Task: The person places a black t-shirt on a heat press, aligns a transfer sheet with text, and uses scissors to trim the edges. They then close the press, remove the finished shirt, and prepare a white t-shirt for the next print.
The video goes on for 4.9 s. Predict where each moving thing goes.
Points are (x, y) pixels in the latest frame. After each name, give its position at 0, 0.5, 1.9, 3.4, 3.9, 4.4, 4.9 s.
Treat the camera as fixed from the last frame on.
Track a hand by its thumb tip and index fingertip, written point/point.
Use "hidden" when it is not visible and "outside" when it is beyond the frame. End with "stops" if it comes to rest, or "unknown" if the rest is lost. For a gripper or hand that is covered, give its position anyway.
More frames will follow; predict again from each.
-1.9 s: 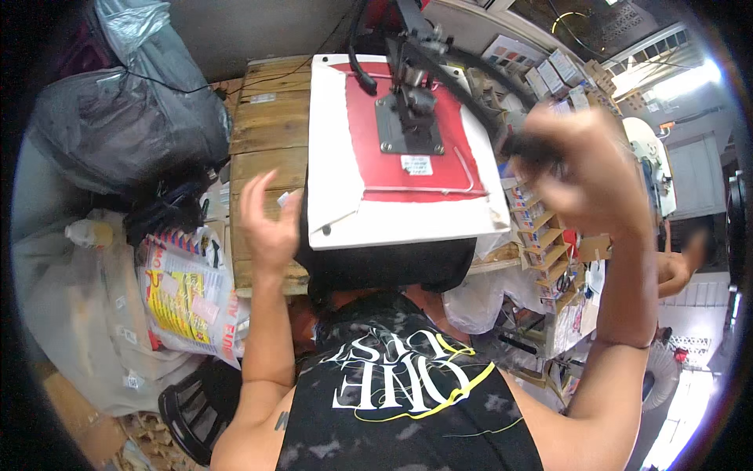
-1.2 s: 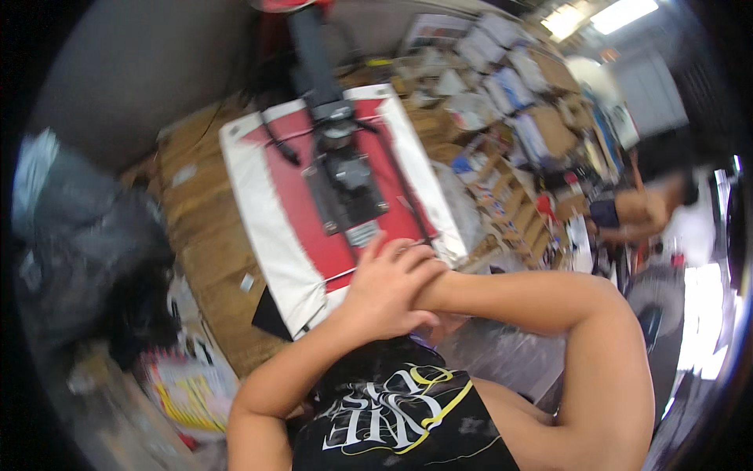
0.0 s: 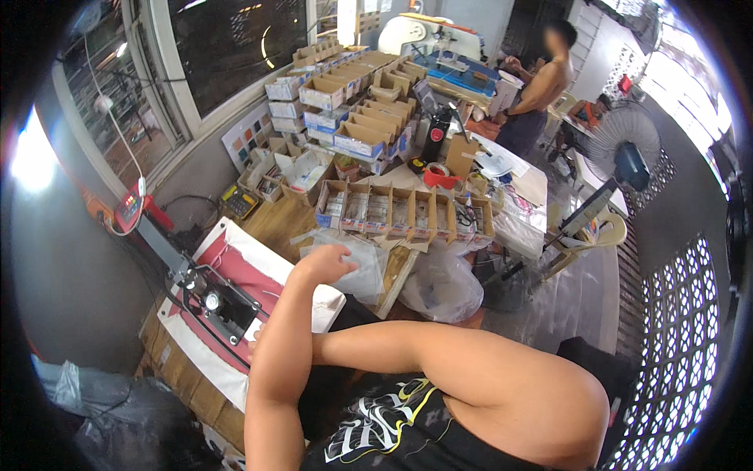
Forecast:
left hand: (354, 268)/(346, 254) (384, 282)/(379, 266) (397, 294)/(394, 279) (374, 281)/(368, 268) (366, 282)/(360, 269) (368, 267)/(370, 268) (369, 247)/(370, 246)
right hand: (264, 363)/(254, 355) (274, 347)/(267, 337) (280, 350)/(275, 339) (272, 362)/(264, 351) (265, 375)/(256, 363) (266, 370)/(259, 357) (269, 370)/(262, 356)

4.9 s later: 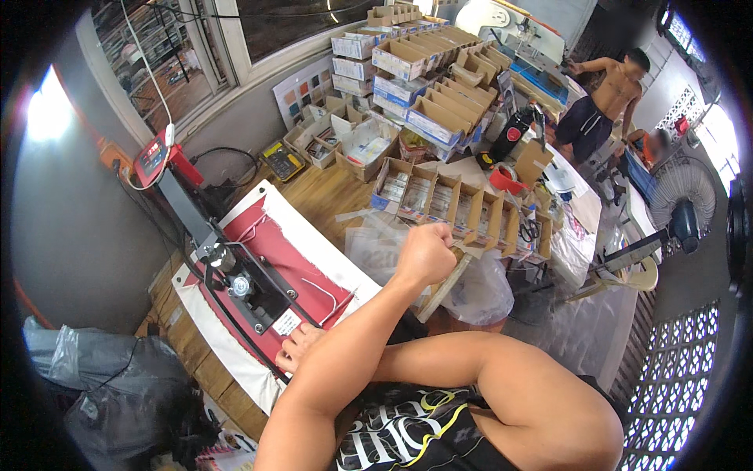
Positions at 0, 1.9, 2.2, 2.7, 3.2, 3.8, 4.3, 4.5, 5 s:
red and white heat press lid with handle: (266, 292) (251, 398) stops
black t-shirt: (406, 330) (406, 330) (406, 330) (406, 330) (406, 330) (373, 406) (269, 421) (307, 387) (328, 341)
small red square pad: hidden hidden hidden (308, 331) (263, 411) (260, 431) stops
left hand: (437, 255)/(439, 255) (293, 400)/(293, 391) (285, 361)/(269, 356) (300, 339)/(295, 336) (242, 412)/(242, 411) outside unknown
right hand: (298, 373)/(290, 355) (398, 328)/(394, 318) (400, 364)/(388, 343) (401, 363)/(390, 343) (386, 279)/(381, 266) (483, 291)/(474, 281) (528, 71)/(516, 58) (427, 167)/(421, 154) (299, 200)/(304, 197)

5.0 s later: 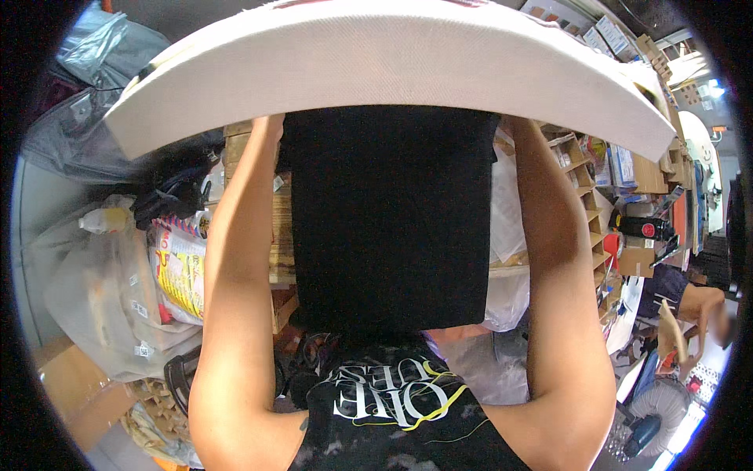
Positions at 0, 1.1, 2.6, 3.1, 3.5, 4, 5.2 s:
black t-shirt: (391, 212) (388, 213) (389, 206) (383, 219) (385, 206) (399, 188) (388, 218)
left hand: (284, 76)/(277, 72) (272, 298)/(275, 291) (293, 282)/(310, 284) (225, 124)/(248, 120) (251, 129)/(267, 129) (271, 126)/(275, 124) (294, 99)/(286, 96)
right hand: (485, 84)/(486, 86) (513, 289)/(507, 291) (485, 282)/(474, 285) (519, 129)/(508, 128) (519, 141)/(509, 135) (529, 145)/(518, 141) (477, 114)/(469, 108)

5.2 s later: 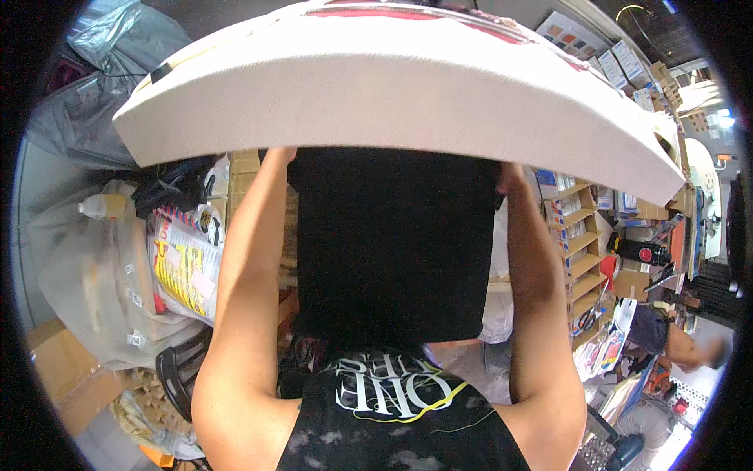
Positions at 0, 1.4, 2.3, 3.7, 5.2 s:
translucent transfer sheet with text: hidden hidden hidden (400, 246) (391, 275)
black-handled scissors: hidden hidden hidden (596, 297) (431, 347)
left hand: (308, 107)/(300, 103) (240, 283)/(238, 278) (204, 280)/(200, 272) (419, 291)/(430, 274) (416, 315)/(426, 311)
right hand: (489, 137)/(481, 130) (506, 304)/(505, 309) (497, 330)/(501, 326) (588, 307)/(596, 305) (424, 356)/(432, 335)

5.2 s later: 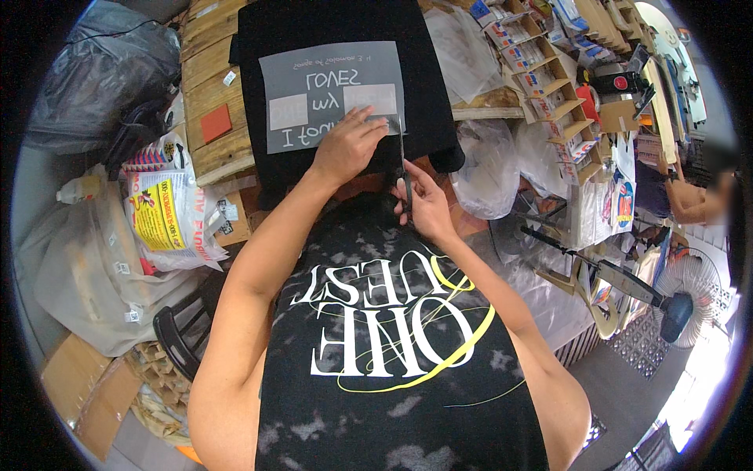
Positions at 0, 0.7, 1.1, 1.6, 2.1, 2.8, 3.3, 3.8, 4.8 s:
translucent transfer sheet with text: (332, 97) (333, 102) (333, 107) (326, 109) (315, 82) (313, 88) (313, 88) (317, 99) (318, 116)
black-handled scissors: (405, 174) (406, 160) (407, 133) (407, 98) (399, 178) (383, 166) (383, 170) (381, 153) (379, 128)
narrow film strip: hidden hidden hidden (400, 70) (401, 101) stops
left hand: (374, 138)/(384, 129) (375, 142)/(385, 130) (375, 143)/(387, 131) (372, 149)/(354, 123) (331, 121)/(326, 90) (355, 133)/(358, 125) (355, 133)/(361, 125) (359, 141)/(366, 132) (359, 154)/(364, 145)
right hand: (398, 182)/(403, 164) (398, 164)/(403, 148) (400, 146)/(404, 130) (409, 107)/(406, 91) (396, 192)/(394, 172) (376, 171)/(377, 154) (375, 178)/(378, 160) (373, 159)/(377, 146) (386, 141)/(380, 123)

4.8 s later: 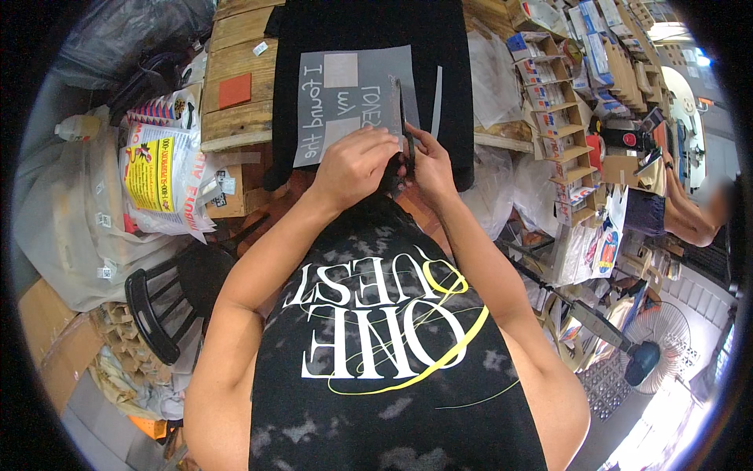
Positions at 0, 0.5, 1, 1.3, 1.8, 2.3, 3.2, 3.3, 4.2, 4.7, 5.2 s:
translucent transfer sheet with text: (355, 106) (345, 102) (320, 92) (320, 92) (320, 95) (322, 98) (322, 112) (323, 113) (323, 75) stops
black-handled scissors: (404, 132) (413, 103) (397, 188) (390, 176) (390, 170) (392, 154) (395, 133) (396, 131) (383, 171) (382, 163) (383, 155)
left hand: (386, 152)/(394, 145) (375, 142)/(346, 111) (344, 120)/(348, 88) (369, 134)/(375, 126) (370, 134)/(376, 126) (373, 137)/(380, 129) (378, 146)/(385, 137) (378, 149)/(386, 140) (361, 126)/(366, 107) (360, 126)/(366, 120) (362, 130)/(370, 121)
right hand: (409, 146)/(405, 128) (412, 100)/(411, 84) (400, 208)/(397, 187) (383, 184)/(385, 166) (382, 177)/(385, 160) (383, 161)/(388, 147) (392, 142)/(392, 127) (392, 139)/(393, 124) (378, 177)/(378, 159) (373, 169)/(377, 152) (376, 157)/(379, 142)

